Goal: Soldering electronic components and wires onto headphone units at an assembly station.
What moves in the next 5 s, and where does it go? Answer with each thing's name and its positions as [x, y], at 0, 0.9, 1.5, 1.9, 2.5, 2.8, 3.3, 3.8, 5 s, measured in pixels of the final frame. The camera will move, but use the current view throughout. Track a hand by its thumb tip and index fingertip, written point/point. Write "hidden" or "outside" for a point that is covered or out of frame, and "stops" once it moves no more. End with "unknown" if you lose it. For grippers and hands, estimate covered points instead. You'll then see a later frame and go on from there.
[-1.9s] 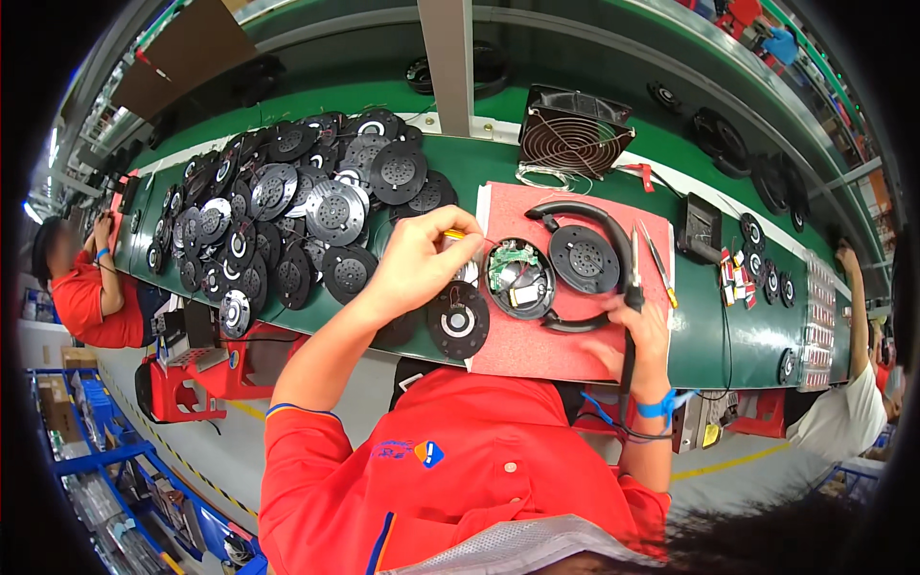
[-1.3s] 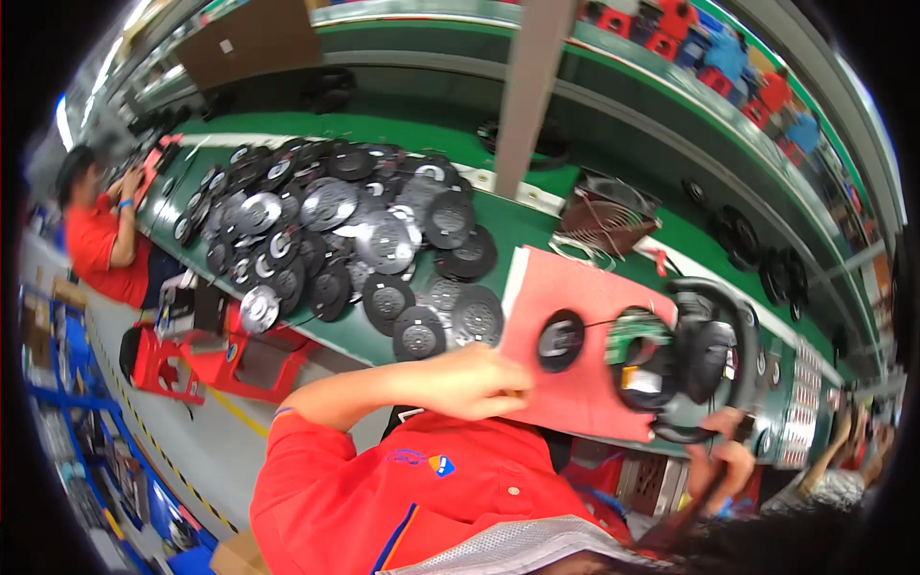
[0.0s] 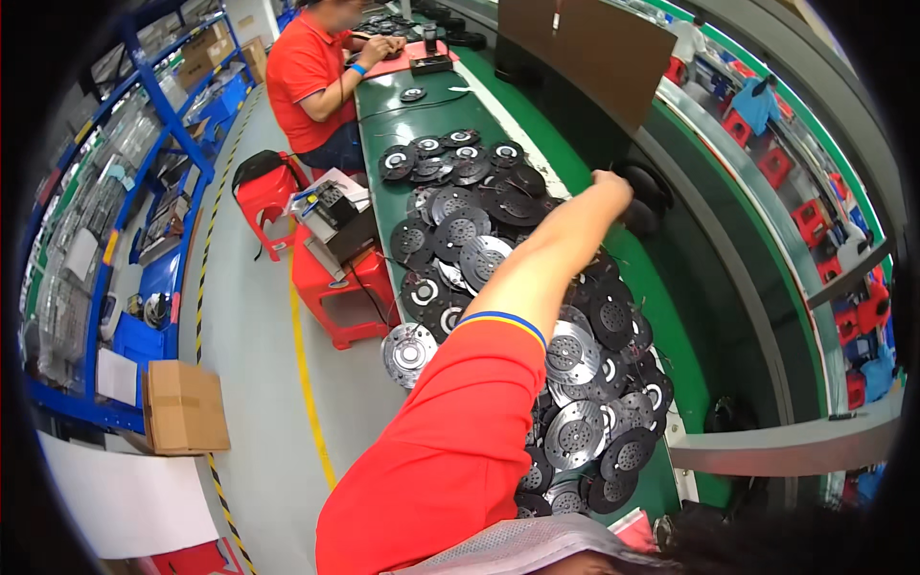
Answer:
black headphones: [641, 196] [640, 457] outside outside outside stops
small battery with wires: hidden hidden hidden [565, 565] [594, 568] stops
left hand: [613, 207]/[619, 199] [619, 416]/[634, 405] outside [564, 553]/[586, 553] [591, 559]/[607, 551] outside [564, 462]/[575, 470] [568, 460]/[572, 462] [630, 528]/[627, 530]
right hand: outside [666, 436]/[681, 425] outside outside outside outside outside outside outside

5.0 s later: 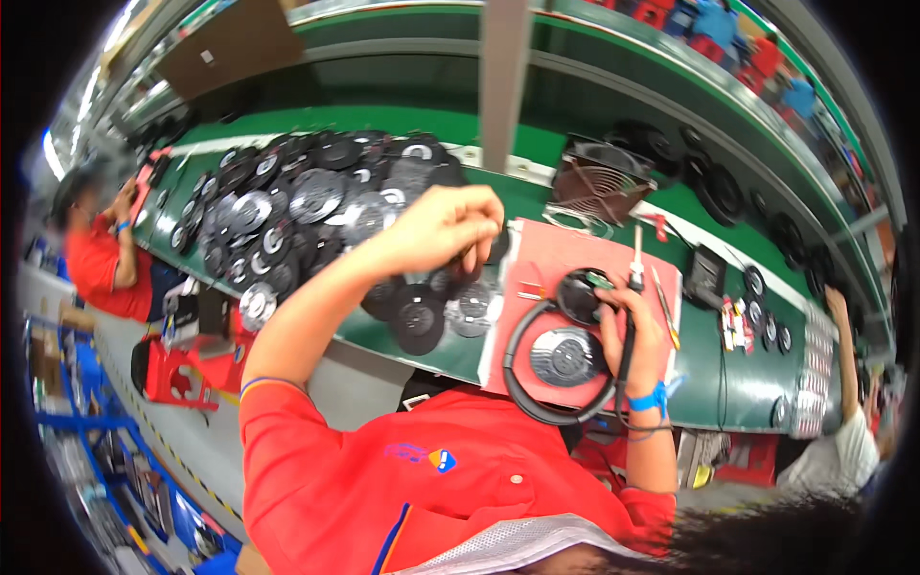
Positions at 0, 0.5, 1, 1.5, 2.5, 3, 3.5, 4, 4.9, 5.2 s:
soldering iron: [635, 287] [664, 291] [665, 273] [652, 275] [691, 311] [655, 334] [640, 333] stops
black round speaker plate: [454, 273] [531, 353] [554, 347] [553, 345] [545, 345] stops
left hand: [494, 228]/[498, 233] [596, 316]/[590, 321] [609, 296]/[607, 299] [607, 290]/[605, 294] [594, 287]/[589, 285] [587, 294]/[585, 292] stops
right hand: [605, 311]/[611, 292] [618, 322]/[642, 305] [623, 299]/[645, 285] [613, 304]/[634, 284] [673, 335]/[680, 316] [677, 345]/[654, 337] [647, 331]/[639, 335] [642, 328]/[636, 331] [654, 332]/[645, 336] [650, 333]/[640, 337]

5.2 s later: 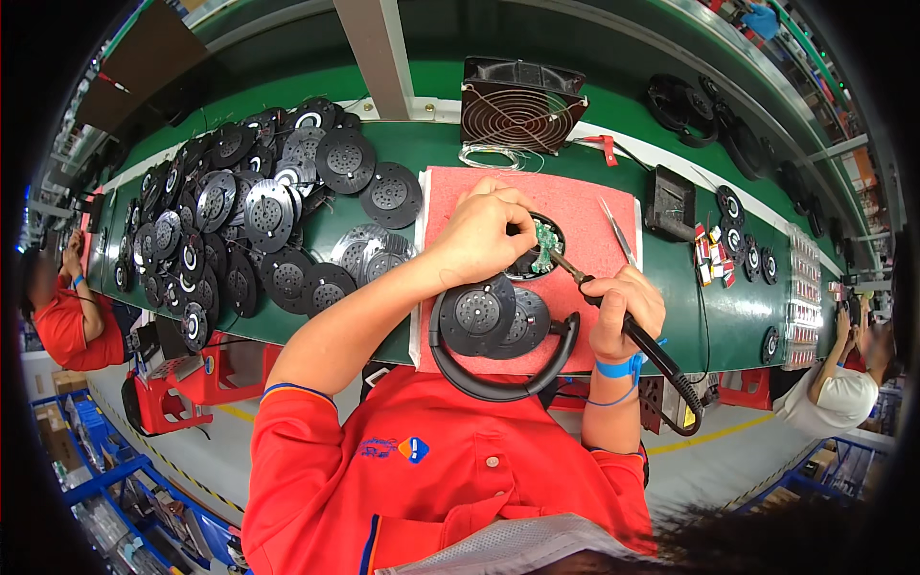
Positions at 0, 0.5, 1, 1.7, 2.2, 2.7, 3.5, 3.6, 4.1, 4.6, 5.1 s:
soldering iron: [592, 287] [589, 288] [594, 288] [585, 287] [591, 291] [595, 293] [587, 289] [586, 289] [615, 295] [619, 273] [622, 254]
small battery with wires: hidden hidden hidden hidden hidden hidden hidden hidden hidden [448, 245] [467, 251]
left hand: [527, 242]/[525, 239] [526, 243]/[526, 240] [525, 243]/[524, 241] [529, 245]/[524, 242] [528, 244]/[525, 239] [531, 246]/[530, 241] [532, 249]/[531, 243] [533, 250]/[532, 242] [532, 251]/[533, 240] [362, 295]/[363, 285] [469, 237]/[474, 222]

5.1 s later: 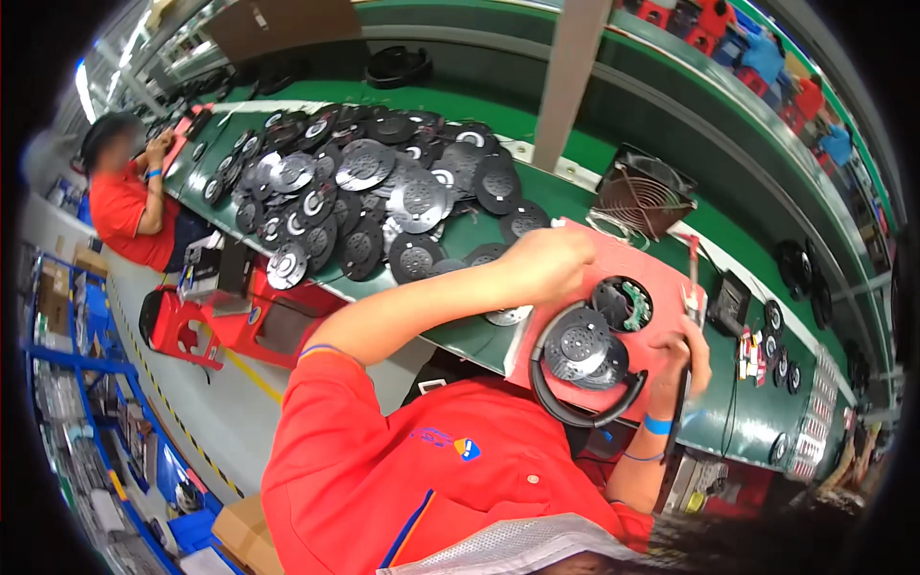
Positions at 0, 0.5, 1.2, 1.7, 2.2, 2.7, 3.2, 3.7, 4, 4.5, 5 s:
soldering iron: [691, 319] [671, 291] [712, 322] [682, 346] [663, 342] [661, 341] [661, 341] [672, 345] [666, 346] [658, 342] [657, 342]
black headphones: [589, 349] [589, 349] [589, 350] [590, 351] [594, 351] [599, 349] [603, 347] [608, 344] [611, 343] [617, 341] [619, 339]
small battery with wires: [579, 287] [596, 297] [605, 289] [603, 294] [603, 290] [603, 291] [606, 295] [608, 298] hidden hidden hidden
left hand: [575, 279]/[581, 268] [614, 308]/[615, 305] [614, 297]/[608, 294] stops
right hand: [677, 338]/[676, 316] [626, 316]/[648, 308] [688, 335]/[692, 323] [707, 357]/[680, 353] [677, 337]/[659, 344] [672, 336]/[656, 343] [673, 335]/[658, 345] [688, 340]/[672, 346] [681, 339]/[666, 347] [666, 334]/[656, 346] [669, 336]/[654, 344]

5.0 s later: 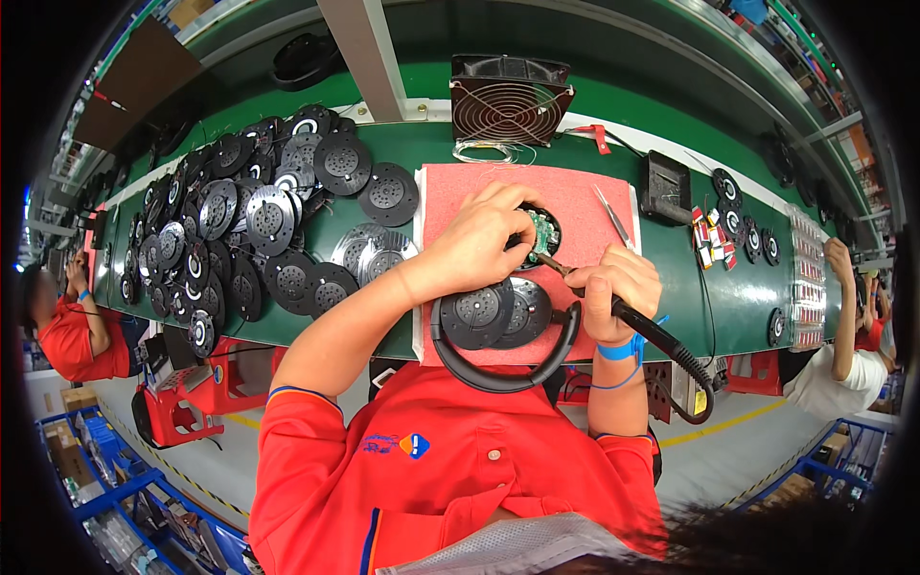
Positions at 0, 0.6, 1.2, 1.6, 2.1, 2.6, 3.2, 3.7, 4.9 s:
soldering iron: [578, 279] [703, 251] [719, 273] [734, 302] [723, 314] [715, 335] [780, 294] [783, 303] [730, 293]
black headphones: [509, 305] [526, 303] [520, 303] [725, 278] [695, 96] [715, 117] stops
black round speaker plate: [476, 308] [476, 308] [464, 296] [625, 208] hidden hidden hidden hidden hidden
bunch of small red and white batteries: [713, 239] [713, 239] [713, 239] [713, 239] [713, 239] [726, 264] [703, 248] [684, 264] [674, 279]
left hand: [523, 248]/[522, 244] [515, 248]/[512, 244] [474, 395]/[491, 379] [558, 315]/[594, 306] [656, 112]/[664, 98] [711, 260]/[714, 236] [700, 295]/[716, 262] [687, 332]/[710, 300] unknown
right hand: [589, 271]/[578, 280] [695, 258]/[690, 232] [709, 264]/[727, 258] [700, 310]/[722, 303] [699, 319]/[712, 317] [688, 338]/[702, 339] [750, 295]/[766, 298] [757, 302]/[771, 302] [702, 299]/[715, 293]

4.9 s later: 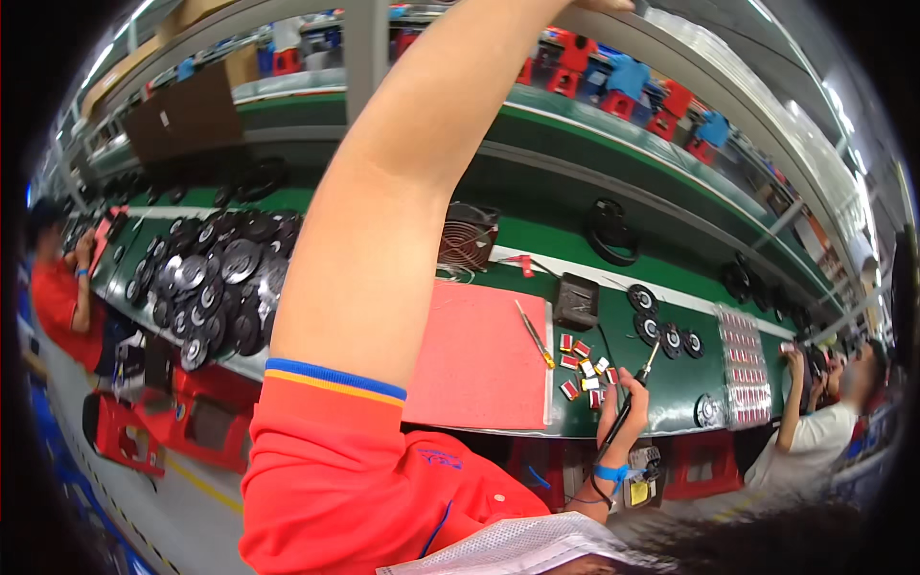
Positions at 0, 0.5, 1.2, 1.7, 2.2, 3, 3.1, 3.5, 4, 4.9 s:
soldering iron: [640, 379] [609, 360] [595, 387] [546, 367] [512, 328] [506, 356] [507, 356] [510, 352] [476, 322] [509, 301]
black headphones: hidden [604, 22] [478, 166] [459, 354] [453, 367] [445, 374] [443, 374] [442, 371] [429, 367] [435, 365]
black round speaker plate: [357, 341] [357, 341] [357, 341] [357, 341] [357, 341] [357, 341] [357, 341] [362, 336] [354, 321] [415, 375]
left hand: [610, 4]/outside [573, 19]/[574, 15] [391, 295]/[401, 222] [394, 420]/[400, 410] [428, 425]/[425, 412] [334, 343]/[338, 336] [338, 362]/[345, 356] [348, 403]/[358, 398] [365, 295]/[366, 296] [463, 331]/[468, 332]
right hand: [615, 389]/[625, 381] [584, 372]/[591, 365] [565, 398]/[573, 393] [522, 384]/[528, 369] [492, 358]/[497, 341] [489, 377]/[486, 365] [489, 380]/[487, 368] [490, 375]/[490, 359] [462, 350]/[458, 333] [476, 334]/[490, 314]

